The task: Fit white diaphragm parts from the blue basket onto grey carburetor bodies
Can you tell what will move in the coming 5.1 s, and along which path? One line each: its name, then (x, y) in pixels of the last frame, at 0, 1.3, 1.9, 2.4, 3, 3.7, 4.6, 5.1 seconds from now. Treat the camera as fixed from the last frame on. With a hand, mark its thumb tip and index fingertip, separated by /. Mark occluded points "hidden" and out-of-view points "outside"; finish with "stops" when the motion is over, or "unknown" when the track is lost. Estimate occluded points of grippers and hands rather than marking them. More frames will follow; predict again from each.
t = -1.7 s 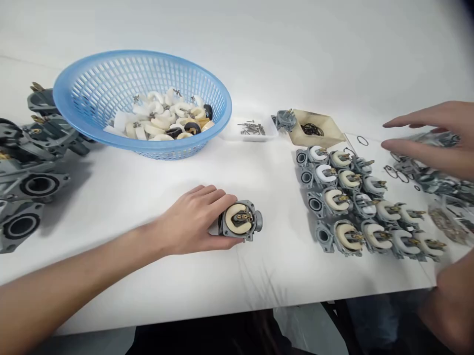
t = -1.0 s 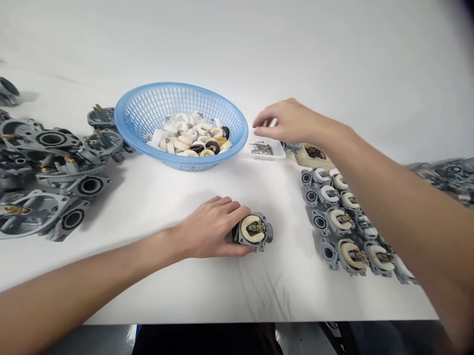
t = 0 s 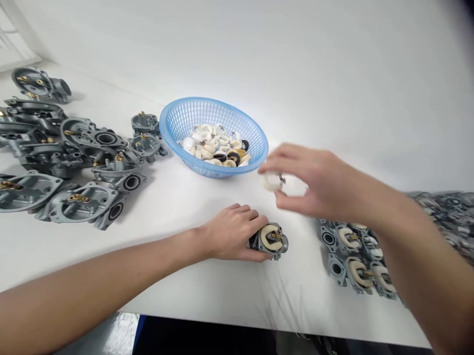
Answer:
cream plastic float: (273, 180) (229, 132) hidden hidden hidden hidden hidden hidden
small metal hinge pin: hidden hidden hidden hidden hidden (280, 158) (283, 230) (281, 229)
left hand: (271, 262)/(264, 228) (278, 252)/(273, 230) (280, 252)/(280, 232) stops
right hand: (274, 191)/(258, 177) (234, 131)/(231, 121) (278, 160)/(280, 157) unknown

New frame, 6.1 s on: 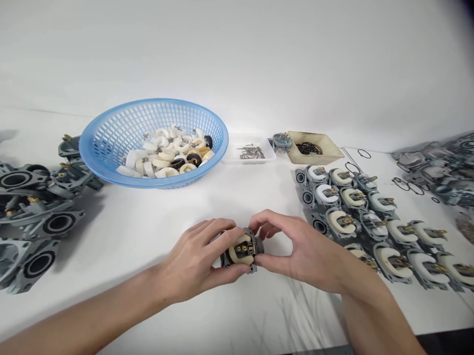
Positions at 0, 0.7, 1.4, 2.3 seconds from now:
left hand: (246, 264)/(245, 237) (247, 265)/(244, 234) (246, 265)/(244, 236) (216, 235)/(221, 227)
right hand: (256, 258)/(250, 235) (258, 260)/(251, 244) (258, 258)/(252, 247) (244, 275)/(233, 236)

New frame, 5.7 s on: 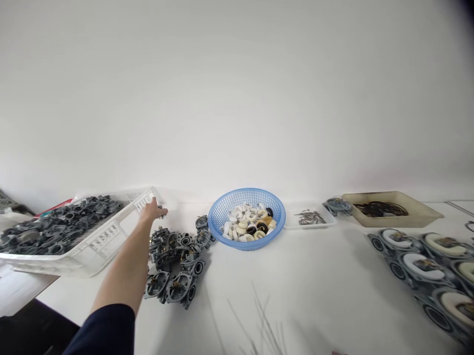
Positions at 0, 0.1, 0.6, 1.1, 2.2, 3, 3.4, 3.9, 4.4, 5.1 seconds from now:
grey carburetor body: (159, 210) (159, 197) (264, 279) (321, 336) (308, 321) (305, 314) (307, 315) (304, 317) stops
white plastic float: hidden hidden hidden hidden hidden (246, 213) (250, 216) (309, 280) (311, 306) (308, 308)
left hand: (166, 207)/(162, 204) (167, 197)/(164, 193) (253, 298)/(282, 262) outside/(340, 328) outside/(312, 298) outside/(309, 288) (320, 354)/(308, 295) (316, 348)/(305, 298) (311, 352)/(300, 294) (311, 352)/(305, 303)

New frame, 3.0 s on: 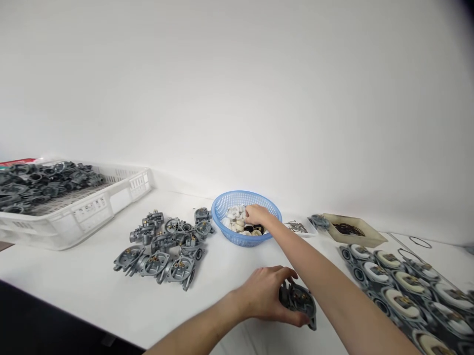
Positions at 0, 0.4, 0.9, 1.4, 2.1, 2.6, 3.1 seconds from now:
white plastic float: (245, 213) (258, 214) (315, 266) (311, 289) (304, 293) (298, 296) (295, 296)
left hand: (311, 331)/(301, 280) (311, 331)/(300, 286) (307, 326)/(298, 288) (305, 328)/(294, 285) (304, 328)/(298, 292) (302, 325)/(296, 296) (304, 310)/(302, 292)
right hand: (244, 221)/(245, 215) (252, 215)/(250, 216) (316, 279)/(319, 280) (317, 304)/(294, 281) (301, 305)/(298, 291) (289, 306)/(300, 300) (325, 288)/(320, 283)

